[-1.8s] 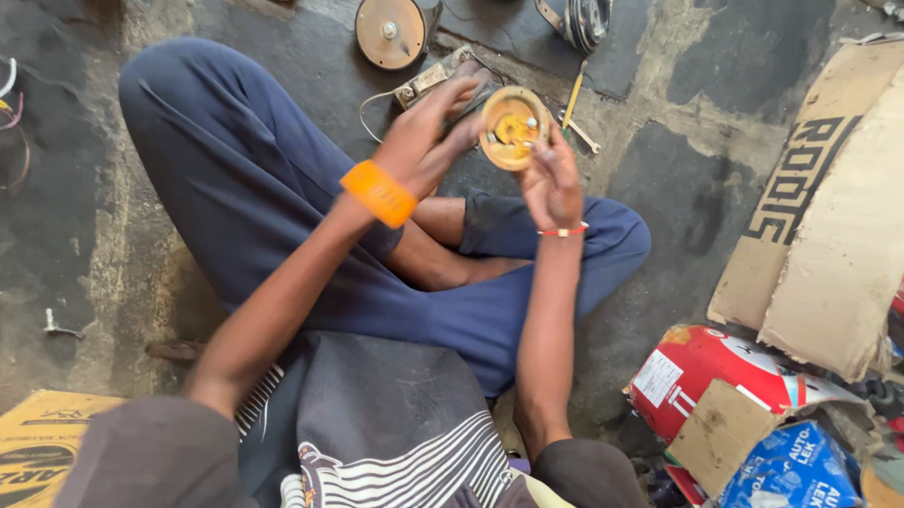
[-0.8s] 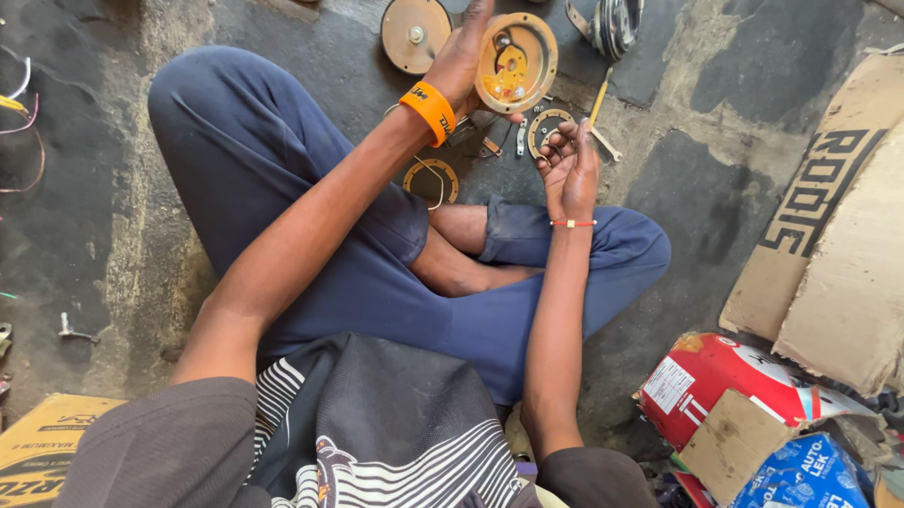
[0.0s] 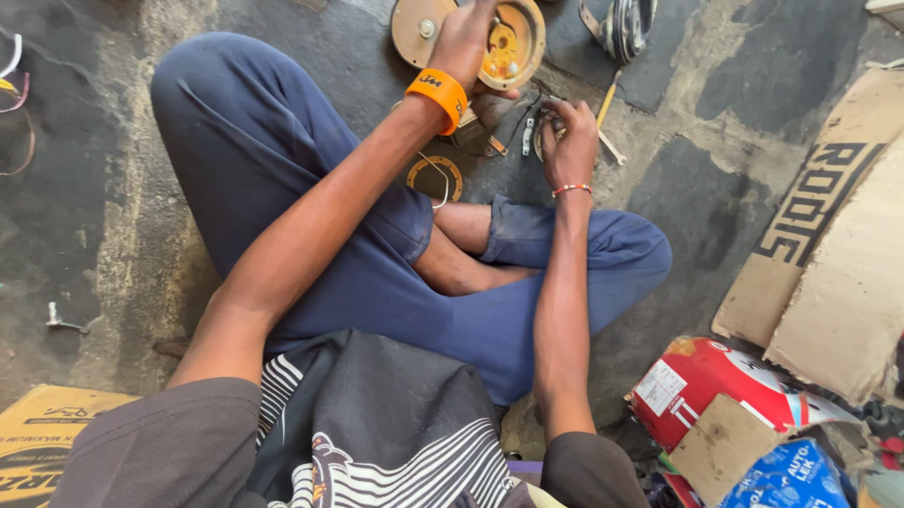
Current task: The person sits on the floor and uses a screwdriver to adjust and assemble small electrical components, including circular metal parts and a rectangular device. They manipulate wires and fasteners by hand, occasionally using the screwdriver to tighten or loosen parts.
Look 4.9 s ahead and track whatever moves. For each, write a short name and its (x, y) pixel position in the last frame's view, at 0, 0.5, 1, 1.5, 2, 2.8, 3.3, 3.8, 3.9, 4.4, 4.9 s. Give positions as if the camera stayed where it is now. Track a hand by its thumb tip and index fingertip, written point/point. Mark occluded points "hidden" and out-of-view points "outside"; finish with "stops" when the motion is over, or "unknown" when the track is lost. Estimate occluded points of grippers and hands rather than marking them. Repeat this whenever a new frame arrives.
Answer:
round brass horn housing: (508, 42) (521, 60) (515, 86) (508, 90) (513, 87) (511, 85) (512, 87) (516, 84) (515, 85) (522, 88) (528, 79)
small copper contact plate: (496, 144) (496, 144) (496, 144) (496, 144) (496, 144) (496, 144) (496, 144) (502, 149) (499, 151) (514, 162) (524, 140)
left hand: outside/(512, 17) outside/(530, 48) (513, 6)/(536, 75) (510, 7)/(543, 67) (513, 1)/(523, 75) (506, 17)/(513, 74) (506, 19)/(514, 73) (511, 16)/(516, 72) (512, 12)/(514, 72) (524, 10)/(523, 72) (525, 1)/(533, 69)
right hand: (549, 115)/(549, 103) (562, 103)/(566, 103) (536, 93)/(544, 79) (513, 75)/(519, 57) (576, 132)/(581, 121) (536, 151)/(534, 134) (499, 160)/(509, 151) (500, 153)/(507, 148) (499, 152)/(505, 149) (505, 167)/(514, 168) (580, 134)/(572, 124)

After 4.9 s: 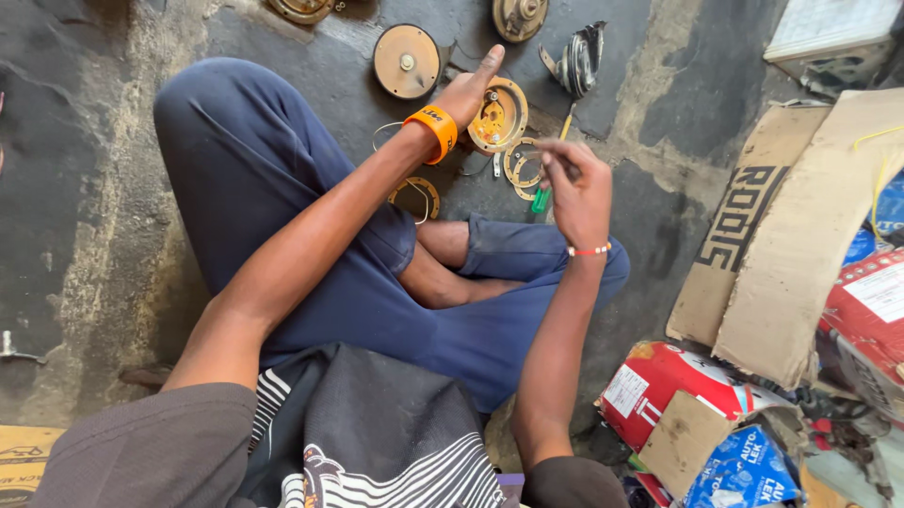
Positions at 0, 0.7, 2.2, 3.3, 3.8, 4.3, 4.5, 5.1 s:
small copper contact plate: (488, 169) (500, 129) (479, 124) (479, 130) hidden hidden hidden hidden
left hand: (494, 49)/(498, 107) (489, 50)/(501, 104) (493, 58)/(499, 110) (491, 57)/(498, 110) (492, 61)/(496, 106) (493, 110)/(515, 88) (496, 117)/(525, 89) (502, 123)/(527, 94)
right hand: (544, 159)/(537, 150) (505, 129)/(508, 111) (484, 126)/(491, 113) (483, 136)/(492, 123) (478, 137)/(485, 115) (547, 151)/(552, 141) (539, 165)/(543, 156) (523, 163)/(524, 159)

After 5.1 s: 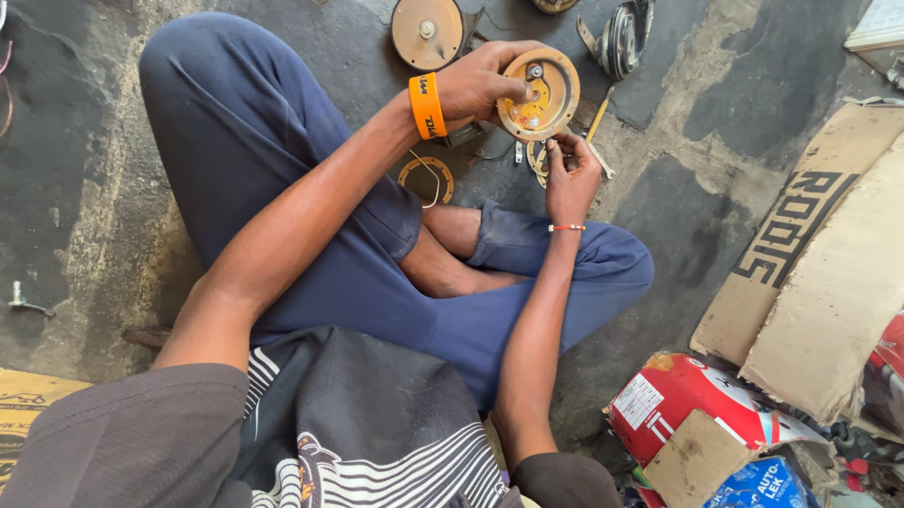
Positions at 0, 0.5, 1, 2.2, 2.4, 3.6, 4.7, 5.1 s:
round brass horn housing: (538, 95) (531, 78) (529, 69) (522, 66) (521, 66) (519, 77) (534, 81) (535, 84)
left hand: (527, 99)/(559, 66) (525, 80)/(546, 52) (516, 80)/(542, 43) (514, 53)/(534, 48) (515, 50)/(534, 49) (514, 61)/(536, 56) (527, 86)/(552, 54) (525, 93)/(553, 57)
right hand: (552, 142)/(553, 137) (562, 141)/(563, 137) (521, 152)/(522, 149) (475, 166)/(473, 156) (473, 173)/(473, 160) (521, 76)/(525, 65) (574, 98)/(576, 91) (565, 148)/(565, 143)

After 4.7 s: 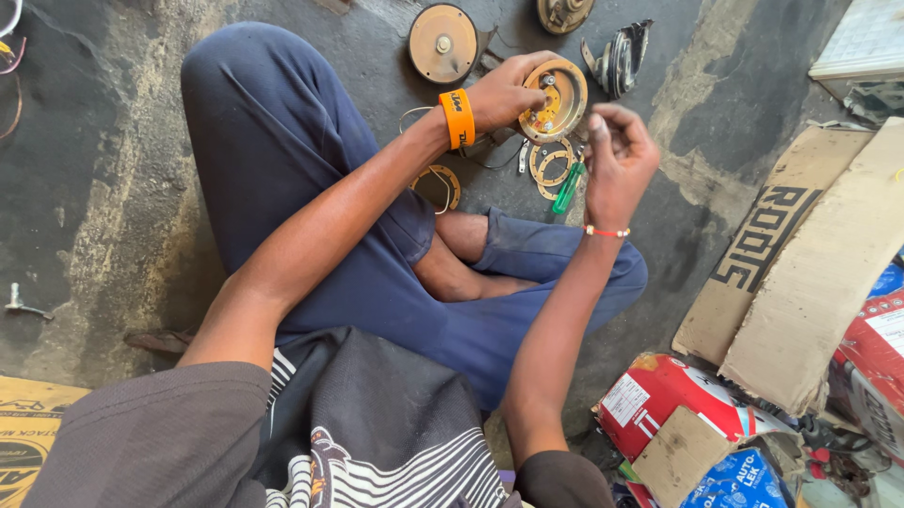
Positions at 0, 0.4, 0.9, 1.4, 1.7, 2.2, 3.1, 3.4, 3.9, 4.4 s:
small silver metal strip: (524, 155) (524, 155) (524, 155) (537, 156) (542, 154) (563, 152) (546, 90) (542, 91) stops
left hand: (544, 105)/(568, 76) (542, 111)/(569, 78) (537, 97)/(559, 79) (534, 94)/(554, 81) (533, 92)/(549, 83) (535, 84)/(550, 81) (542, 93)/(564, 79) (538, 103)/(559, 85) (544, 111)/(563, 87) (540, 117)/(563, 87)
right hand: (593, 118)/(594, 112) (575, 164)/(574, 160) (526, 167)/(534, 162) (537, 167)/(546, 145) (540, 164)/(556, 138) (574, 159)/(590, 141) (548, 97)/(553, 79) stops

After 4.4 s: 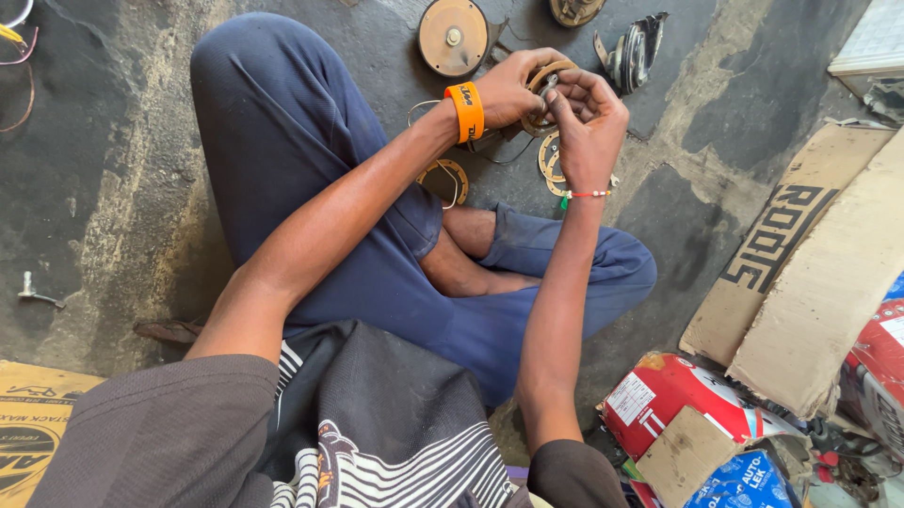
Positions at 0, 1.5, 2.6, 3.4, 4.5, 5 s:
round brass horn housing: (545, 96) (548, 98) (546, 103) (549, 119) (573, 142) (578, 146)
small silver metal strip: (548, 85) (544, 89) (549, 96) (548, 107) hidden hidden
left hand: (548, 110)/(572, 80) (549, 115)/(565, 84) (538, 119)/(572, 90) (541, 127)/(561, 74) (567, 184)/(590, 98) (567, 157)/(570, 137)
right hand: (552, 90)/(561, 77) (570, 112)/(577, 80) (554, 91)/(571, 89) (552, 108)/(561, 85) (576, 136)/(570, 125) (591, 144)/(581, 144)

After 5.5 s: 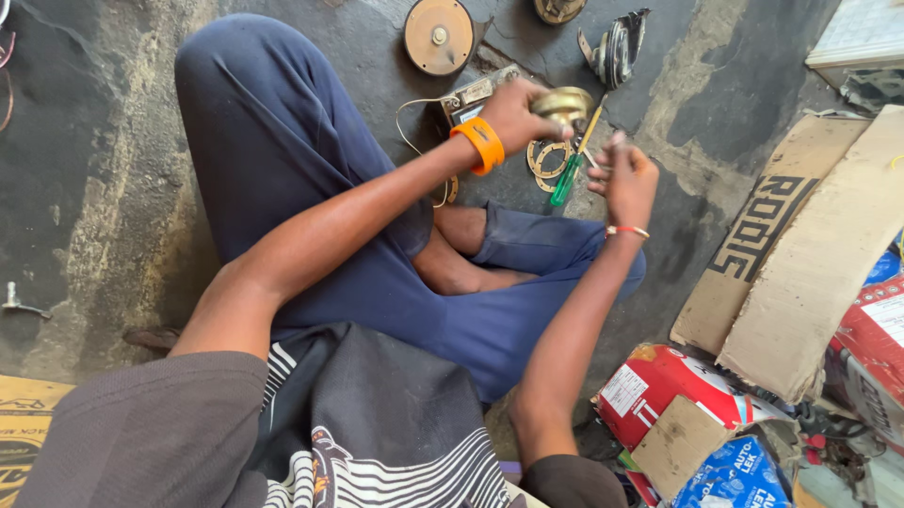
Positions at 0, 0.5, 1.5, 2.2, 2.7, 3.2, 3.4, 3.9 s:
round brass horn housing: (562, 107) (542, 96) (540, 95) (553, 127) (555, 129) (559, 135) (560, 140) (580, 144)
green-handled yellow screwdriver: (583, 144) (597, 155) (586, 183) (583, 209) (580, 214) (581, 220) (581, 223) (585, 238)
left hand: (567, 132)/(556, 118) (556, 94)/(553, 92) (551, 108)/(543, 105) (559, 146)/(550, 134) (559, 147)/(551, 135) (561, 153)/(550, 142) (563, 158)/(563, 139) (572, 173)/(585, 129)
right hand: (617, 136)/(599, 154) (596, 174)/(590, 177) (590, 222)/(603, 201) (592, 244)/(601, 248) (587, 249)/(594, 254) (595, 255)/(582, 260) (583, 259)/(588, 262) (579, 271)/(588, 269)

